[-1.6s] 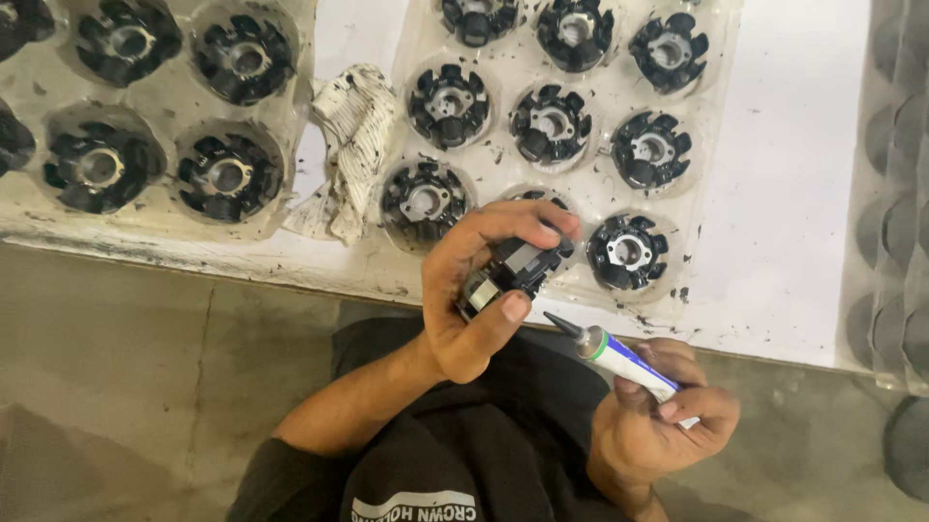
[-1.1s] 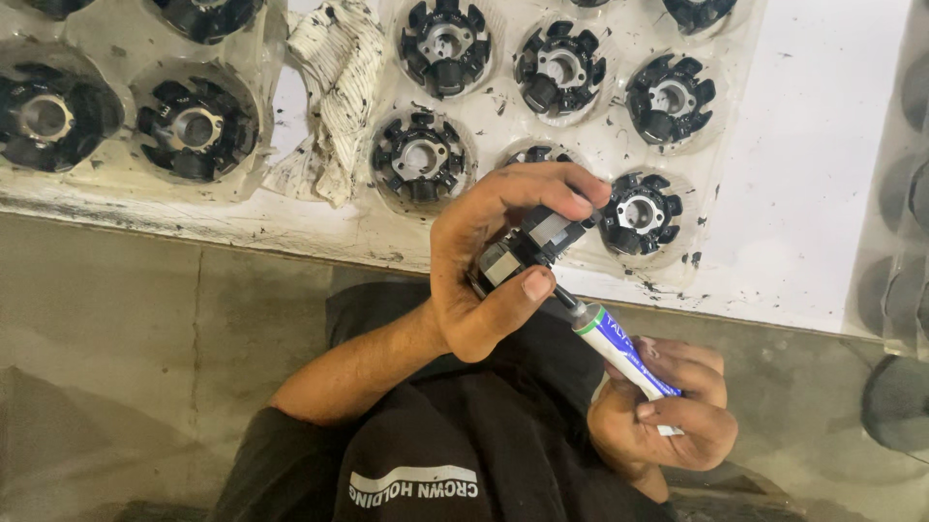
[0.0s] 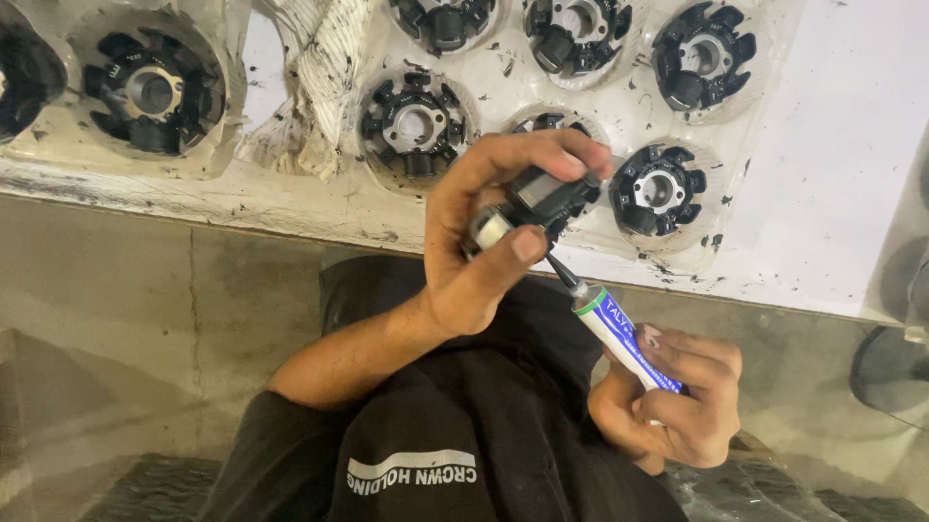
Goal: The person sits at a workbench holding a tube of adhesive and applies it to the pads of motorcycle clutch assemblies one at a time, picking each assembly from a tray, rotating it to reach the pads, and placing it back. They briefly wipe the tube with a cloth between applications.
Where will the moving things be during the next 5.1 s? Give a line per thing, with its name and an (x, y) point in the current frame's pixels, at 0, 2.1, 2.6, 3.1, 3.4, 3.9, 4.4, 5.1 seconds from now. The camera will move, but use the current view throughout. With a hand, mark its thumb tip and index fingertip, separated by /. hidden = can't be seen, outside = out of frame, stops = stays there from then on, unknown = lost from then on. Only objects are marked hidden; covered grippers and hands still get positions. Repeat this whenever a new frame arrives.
white and blue adhesive tube: (618, 334) (746, 236) (729, 250) (739, 252) (747, 280) (621, 321) (604, 309) (608, 318)
black clutch assembly with metal hub: hidden hidden hidden hidden (595, 268) (525, 214) (532, 229) (542, 221)
right hand: (619, 343)/(644, 400) (762, 248)/(771, 286) (731, 259)/(742, 298) (743, 267)/(751, 298) (741, 290)/(758, 324) (624, 331)/(674, 361) (598, 311)/(644, 350) (619, 313)/(636, 367)

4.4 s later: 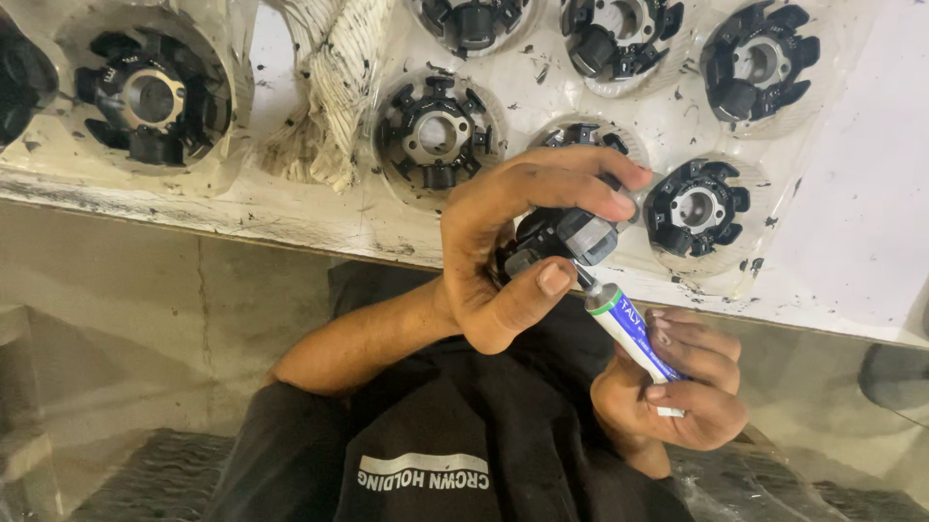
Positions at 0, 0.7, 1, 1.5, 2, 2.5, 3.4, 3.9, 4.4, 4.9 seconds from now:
white and blue adhesive tube: (629, 332) (631, 339) (631, 340) (644, 339) (637, 333) (635, 332) (805, 265) (764, 262) (773, 271) (700, 327)
black clutch assembly with metal hub: (555, 242) (565, 237) (564, 228) (535, 223) (536, 225) (535, 221) (709, 48) outside stops
left hand: (567, 267)/(608, 202) (565, 253)/(600, 210) (557, 244)/(594, 198) (462, 190)/(533, 174) (468, 189)/(540, 184) (467, 184)/(543, 176) unknown
right hand: (622, 334)/(669, 378) (642, 334)/(659, 392) (643, 332)/(660, 394) (644, 342)/(696, 392) (632, 332)/(684, 387) (635, 324)/(683, 381) (808, 272)/(814, 314) (763, 268)/(775, 309) (775, 271)/(784, 316) (700, 326)/(729, 364)

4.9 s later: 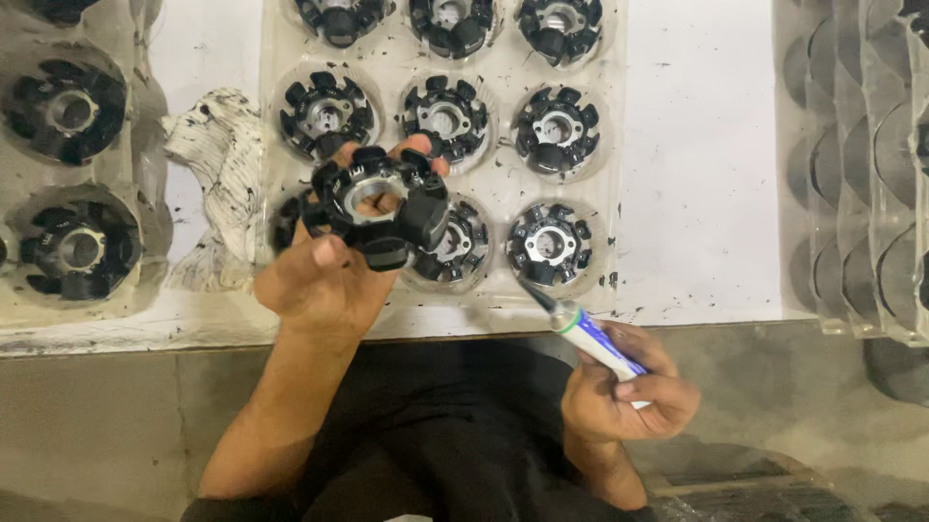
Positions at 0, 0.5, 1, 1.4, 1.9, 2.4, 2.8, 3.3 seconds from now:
white and blue adhesive tube: (599, 345) (549, 377) (553, 382) (554, 378) (573, 379) (568, 378) (560, 377) (703, 344)
black clutch assembly with metal hub: (376, 203) (422, 298) (433, 315) (443, 292) (425, 288) (445, 295) (443, 293) (435, 206)
left hand: (330, 240)/(362, 142) (404, 301)/(438, 272) (422, 312)/(458, 283) (425, 291)/(456, 271) (364, 261)/(420, 237) (392, 265)/(440, 246) (391, 262)/(438, 247) (384, 155)/(433, 146)
right hand: (598, 344)/(634, 373) (544, 372)/(597, 412) (565, 376)/(582, 432) (552, 374)/(583, 434) (566, 376)/(608, 424) (563, 374)/(597, 427) (553, 369)/(588, 425) (699, 349)/(731, 387)

